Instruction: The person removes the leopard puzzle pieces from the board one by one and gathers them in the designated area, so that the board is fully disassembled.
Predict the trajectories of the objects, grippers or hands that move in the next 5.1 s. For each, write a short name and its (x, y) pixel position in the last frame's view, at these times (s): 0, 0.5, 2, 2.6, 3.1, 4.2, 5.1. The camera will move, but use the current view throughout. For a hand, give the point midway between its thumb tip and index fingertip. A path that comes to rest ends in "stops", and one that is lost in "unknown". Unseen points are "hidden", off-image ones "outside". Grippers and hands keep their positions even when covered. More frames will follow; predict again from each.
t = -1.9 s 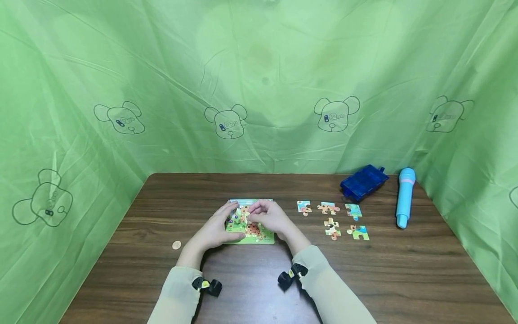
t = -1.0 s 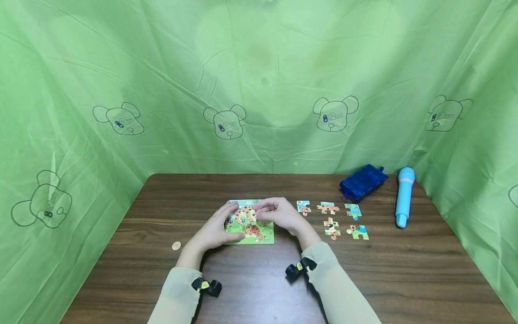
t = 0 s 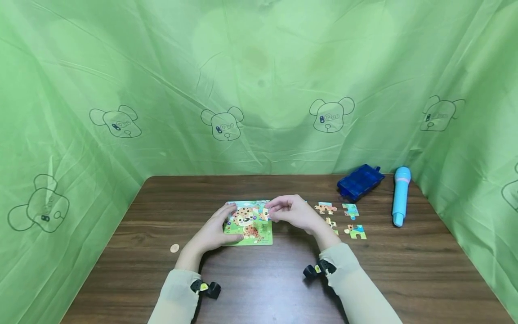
puzzle piece with leopard cheek and greenery: (261, 214) (287, 217) (305, 222) (304, 224) stops
right hand: (267, 214) (294, 214) (312, 222) (311, 223) (311, 224) (310, 226) (277, 229)

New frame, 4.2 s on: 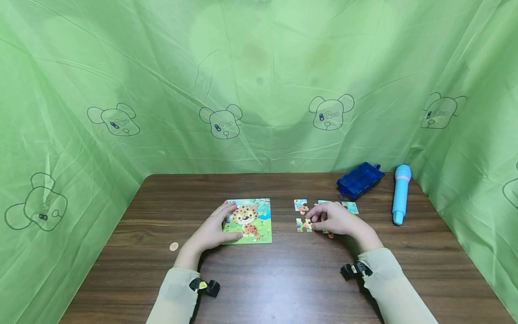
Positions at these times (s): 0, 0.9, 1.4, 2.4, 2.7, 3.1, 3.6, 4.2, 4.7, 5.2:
right hand: (309, 225) (276, 228) (261, 229) stops

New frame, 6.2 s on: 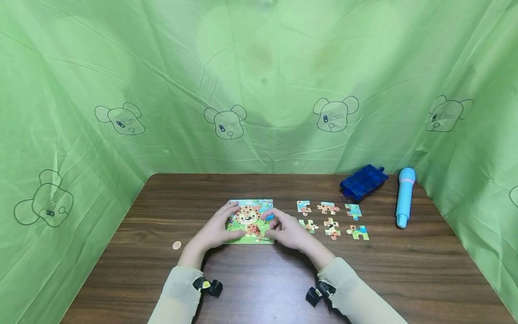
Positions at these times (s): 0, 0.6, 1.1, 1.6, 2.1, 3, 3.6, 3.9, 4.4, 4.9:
green corner puzzle piece with leopard tail: (264, 230) (266, 224) (303, 224) (349, 234) (364, 257) stops
right hand: (262, 227) (267, 223) (303, 219) (351, 230) (371, 249) (371, 256) (365, 247) (328, 237) (268, 226) (252, 231)

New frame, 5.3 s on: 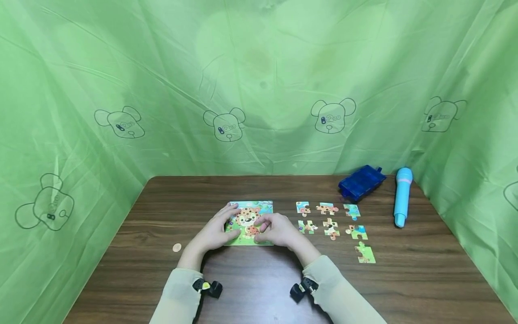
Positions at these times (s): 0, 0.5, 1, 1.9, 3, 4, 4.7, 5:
puzzle piece with leopard body: (250, 238) (250, 238) (250, 238) (251, 237) (250, 233) (291, 229) (329, 235) (336, 242)
right hand: (253, 236) (254, 238) (254, 237) (254, 237) (253, 234) (295, 227) (337, 235) (344, 241)

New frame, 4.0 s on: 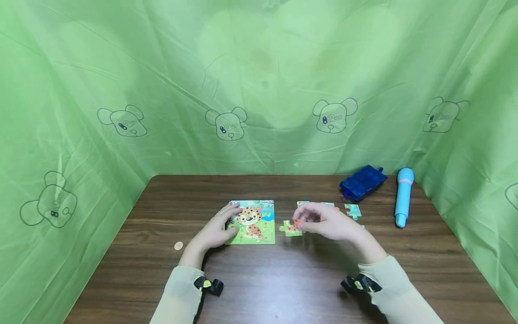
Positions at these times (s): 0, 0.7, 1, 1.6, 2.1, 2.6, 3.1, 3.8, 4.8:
puzzle piece with leopard body: (292, 229) (330, 234) (337, 242) (338, 248) (336, 248) (337, 250) (336, 250) hidden (335, 252)
right hand: (296, 226) (338, 234) (345, 240) (341, 246) (341, 248) (341, 250) (342, 250) (294, 239) (238, 234)

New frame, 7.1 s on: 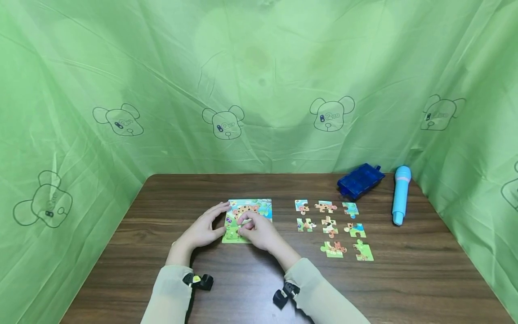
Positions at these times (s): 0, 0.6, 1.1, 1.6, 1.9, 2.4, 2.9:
green grass corner puzzle piece: (232, 232) (239, 228) (274, 226) (301, 240) (307, 246) stops
right hand: (237, 231) (243, 227) (279, 225) (304, 238) (311, 243) stops

